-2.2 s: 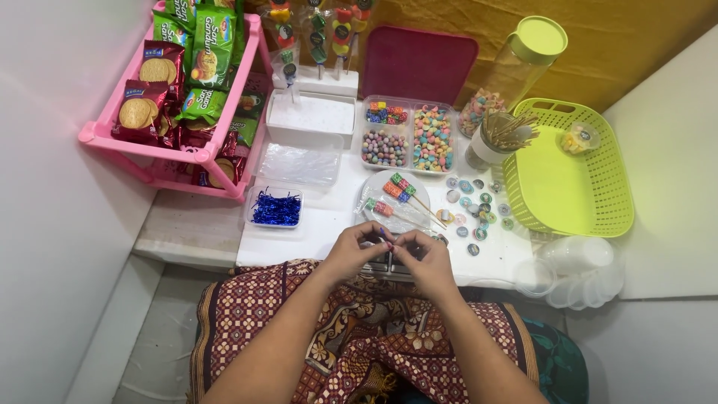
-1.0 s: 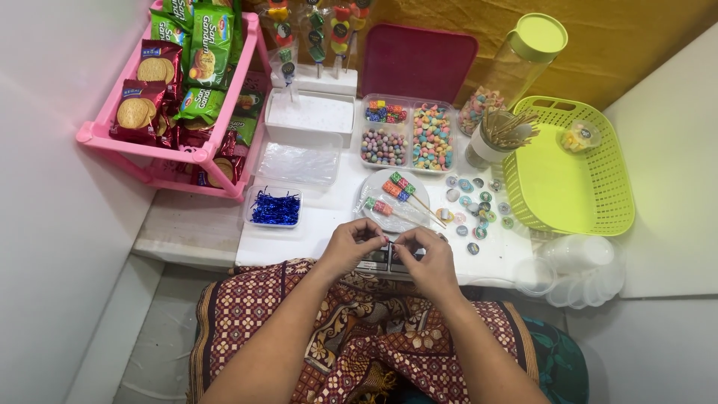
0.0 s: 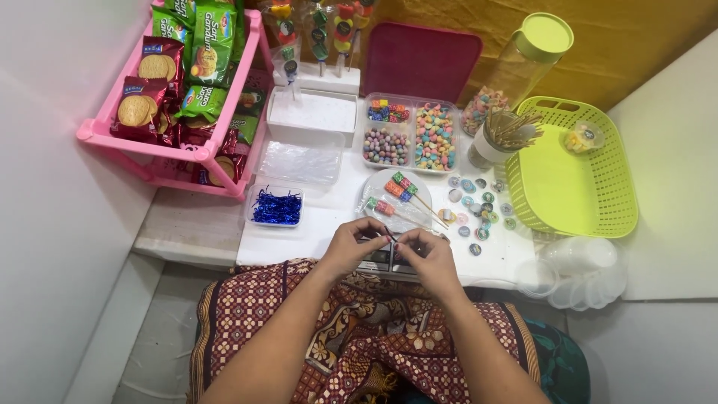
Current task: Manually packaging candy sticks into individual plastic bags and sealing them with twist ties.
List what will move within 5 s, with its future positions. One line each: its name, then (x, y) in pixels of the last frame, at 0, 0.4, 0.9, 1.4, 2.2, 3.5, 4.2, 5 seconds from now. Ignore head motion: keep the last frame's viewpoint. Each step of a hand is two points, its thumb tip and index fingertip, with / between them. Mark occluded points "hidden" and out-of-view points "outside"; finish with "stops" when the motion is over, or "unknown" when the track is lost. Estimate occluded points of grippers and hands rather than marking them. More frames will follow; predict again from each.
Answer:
candy skewer in clear bag: (384, 208) (384, 208) (384, 208) (384, 208) (384, 208) (372, 223) (375, 224) (395, 216)
blue metallic twist tie: (392, 237) (389, 236) (390, 237) (435, 210) (437, 212) (420, 212) (402, 221) (403, 230)
left hand: (388, 241)/(385, 235) (387, 242)/(384, 235) (381, 235)/(378, 229) (374, 231)/(375, 218) (356, 218)/(360, 217) (388, 233)/(381, 223) (393, 237)/(384, 232) (388, 240)/(383, 224)
right hand: (395, 248)/(396, 245) (397, 248)/(397, 243) (400, 248)/(398, 244) (442, 224)/(435, 215) (433, 235)/(426, 223) (412, 227)/(409, 218) (393, 240)/(392, 233) (405, 233)/(402, 233)

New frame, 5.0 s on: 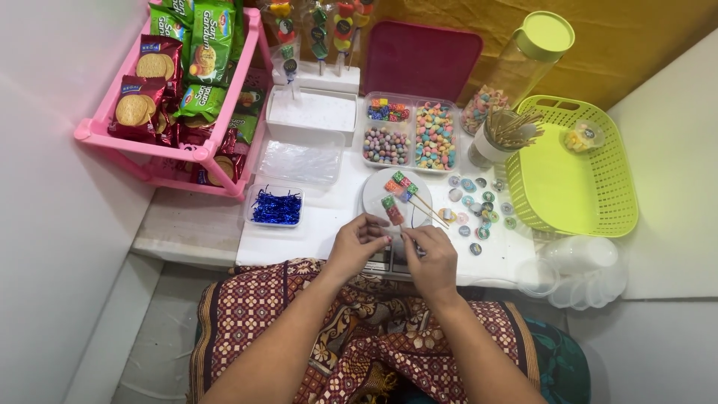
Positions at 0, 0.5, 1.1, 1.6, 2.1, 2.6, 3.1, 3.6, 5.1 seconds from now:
candy skewer in clear bag: (395, 217) (388, 219) (395, 216) (377, 208) (392, 215) (418, 248) (399, 219) (404, 222) (409, 231)
blue metallic twist tie: (403, 230) (404, 223) (407, 253) (419, 239) (432, 224) (445, 210) (424, 229) (394, 239) (394, 235)
left hand: (388, 240)/(383, 224) (388, 242)/(387, 233) (388, 237)/(387, 229) (377, 230)/(383, 235) (380, 231)/(386, 242) (395, 256)/(394, 267) (382, 235)/(388, 237) (387, 241)/(392, 236) (391, 240)/(389, 237)
right hand: (405, 234)/(402, 234) (396, 238)/(393, 235) (394, 240)/(391, 232) (374, 252)/(383, 225) (422, 230)/(423, 213) (439, 225)/(437, 229) (419, 237)/(420, 225) (395, 242)/(396, 247) (393, 246)/(394, 235)

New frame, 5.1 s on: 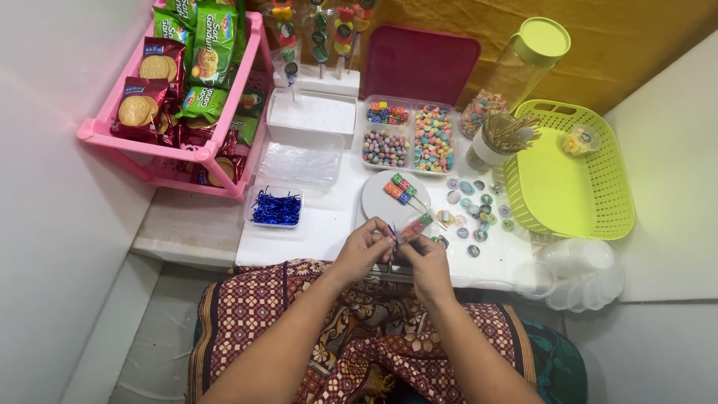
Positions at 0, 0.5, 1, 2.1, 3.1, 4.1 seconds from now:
candy skewer in clear bag: (411, 231) (411, 229) (413, 236) (402, 215) (404, 216) (398, 213)
right hand: (394, 246)/(396, 235) (415, 239)/(418, 216) (403, 237)/(402, 236) (408, 236)/(403, 234) (405, 237)/(400, 236) (404, 241)/(391, 232)

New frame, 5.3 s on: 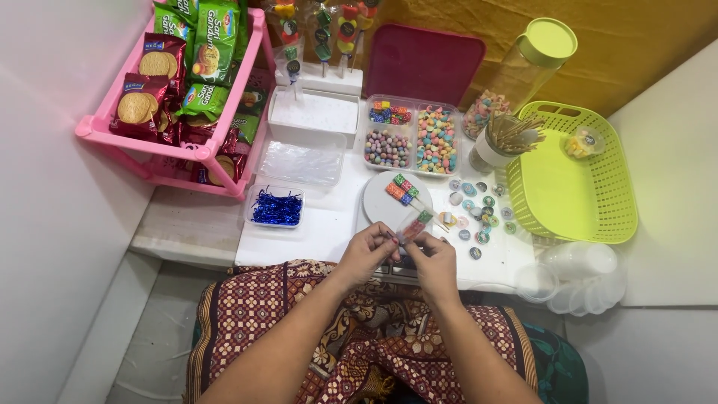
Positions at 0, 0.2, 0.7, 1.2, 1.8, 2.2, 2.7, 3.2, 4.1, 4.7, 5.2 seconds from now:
candy skewer in clear bag: (412, 230) (409, 227) (408, 224) (413, 238) (404, 221) (401, 218) (404, 224) (403, 227) (392, 223) (402, 238) (405, 235)
blue metallic twist tie: (399, 240) (397, 237) (393, 233) (398, 240) (394, 236) (394, 237) (395, 239) (398, 245) (399, 241) (402, 257) (399, 251)
left hand: (399, 240)/(396, 241) (396, 237)/(394, 238) (393, 237)/(392, 240) (396, 247)/(397, 244) (391, 235)/(390, 236) (386, 230)/(387, 234) (394, 230)/(393, 238) (396, 235)/(402, 246) (399, 247)/(390, 240) (400, 260)/(399, 255) (398, 256)/(398, 248)
right hand: (401, 243)/(401, 241) (404, 243)/(400, 241) (416, 231)/(399, 224) (403, 236)/(403, 236) (398, 240)/(396, 241) (401, 239)/(400, 241) (396, 238)/(397, 234) (402, 241)/(400, 239) (408, 242)/(401, 238) (411, 235)/(410, 227) (415, 236)/(416, 234)

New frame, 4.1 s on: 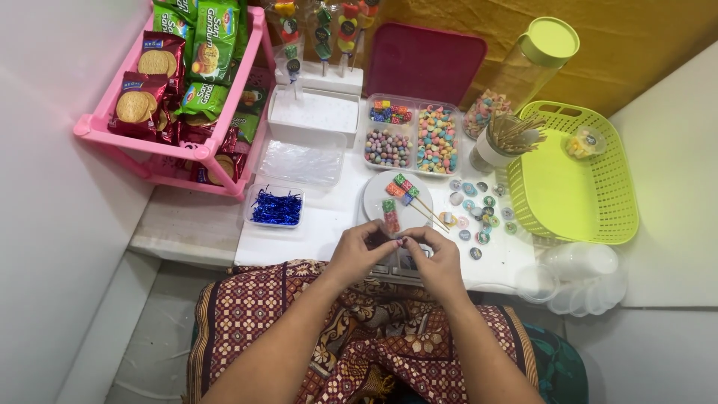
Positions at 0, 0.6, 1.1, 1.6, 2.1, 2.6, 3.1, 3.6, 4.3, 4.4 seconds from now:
candy skewer in clear bag: (392, 222) (401, 237) (405, 235) (408, 236) (410, 236) (390, 219) (389, 217) (395, 222) stops
blue metallic twist tie: (398, 240) (401, 256) (398, 250) (397, 247) (396, 244) (394, 241) (391, 235) (398, 240) stops
left hand: (398, 246)/(390, 239) (399, 259)/(398, 255) (397, 256)/(398, 248) (400, 256)/(399, 249) (400, 257)/(403, 247) (392, 239)/(388, 232) stops
right hand: (407, 241)/(400, 237) (411, 235)/(409, 226) (415, 236)/(416, 233) (410, 237)/(415, 223) (418, 231)/(414, 220) (418, 232)/(411, 226) (401, 239)/(396, 233) (405, 235)/(406, 239) (405, 241)/(402, 236) (404, 241)/(402, 236)

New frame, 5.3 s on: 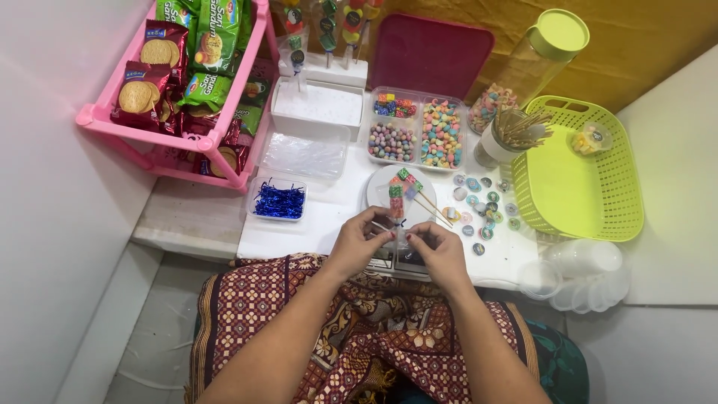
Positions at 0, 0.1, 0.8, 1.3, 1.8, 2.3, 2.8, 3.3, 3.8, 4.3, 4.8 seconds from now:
candy skewer in clear bag: (397, 210) (395, 210) (391, 227) (388, 217) stops
small round dark sticker: hidden hidden (445, 239) (445, 239) (445, 239) (452, 239) (460, 239) (454, 237) (458, 235) (473, 229) (472, 226)
left hand: (393, 235)/(392, 216) (393, 236)/(392, 216) (394, 229)/(388, 224) (393, 215)/(377, 193) (405, 221)/(404, 197) (448, 281)/(455, 257) (453, 277)/(456, 247) (449, 276)/(456, 249) (457, 291)/(457, 258) (456, 282)/(458, 242) (466, 279)/(475, 256)
right hand: (407, 237)/(407, 234) (408, 234)/(406, 233) (396, 240)/(394, 232) (499, 218)/(492, 209) (458, 241)/(460, 234) (476, 236)/(471, 229) (468, 242)/(462, 236) (462, 243)/(460, 240) (464, 242)/(462, 238) (484, 225)/(482, 220) (477, 221)/(475, 217)

